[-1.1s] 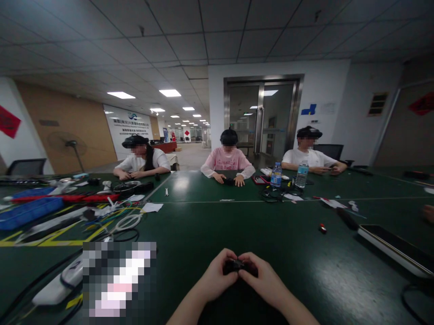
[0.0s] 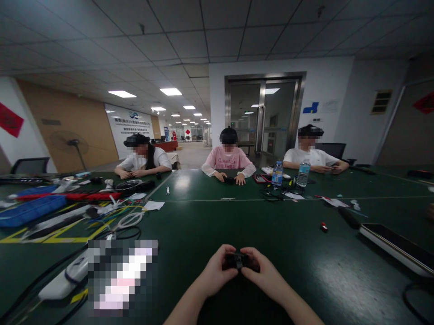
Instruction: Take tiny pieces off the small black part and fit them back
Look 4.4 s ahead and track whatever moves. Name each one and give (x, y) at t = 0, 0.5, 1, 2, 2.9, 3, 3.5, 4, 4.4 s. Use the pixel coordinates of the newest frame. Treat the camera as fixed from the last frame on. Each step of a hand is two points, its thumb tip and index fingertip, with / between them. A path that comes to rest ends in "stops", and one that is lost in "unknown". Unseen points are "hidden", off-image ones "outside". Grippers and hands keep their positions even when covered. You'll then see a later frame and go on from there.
right hand: (243, 269)/(238, 253) (244, 267)/(239, 251) (244, 269)/(239, 252) (243, 271)/(239, 262) (244, 270)/(240, 260) (245, 270)/(240, 260) (244, 269)/(240, 249) (244, 268)/(240, 251) (244, 268)/(239, 256)

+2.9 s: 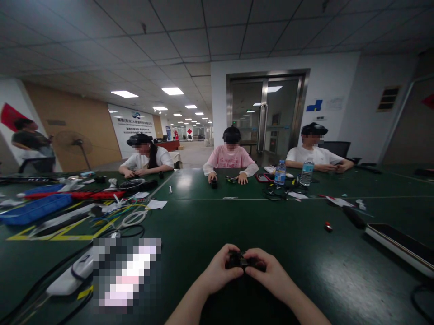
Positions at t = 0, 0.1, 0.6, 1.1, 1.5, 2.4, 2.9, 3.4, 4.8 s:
right hand: (247, 270)/(243, 259) (248, 270)/(243, 259) (247, 269)/(243, 249) (248, 268)/(243, 250) (247, 268)/(242, 256) (247, 269)/(242, 259) stops

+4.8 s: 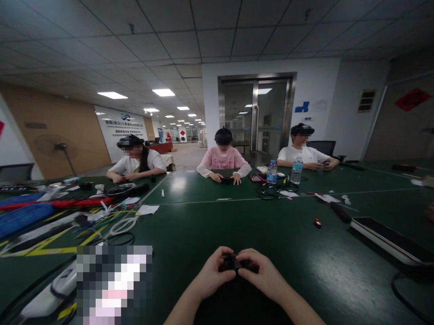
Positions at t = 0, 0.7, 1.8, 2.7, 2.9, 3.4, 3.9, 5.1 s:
tiny gray piece: (237, 265) (237, 265) (237, 262) (237, 263) (239, 259) (258, 234) (260, 232) (236, 262)
right hand: (241, 271)/(235, 261) (241, 272)/(236, 262) (242, 271)/(236, 259) (240, 271)/(235, 264) (242, 264)/(238, 257) (258, 239)/(258, 230) (263, 237)/(261, 227) (240, 271)/(234, 263)

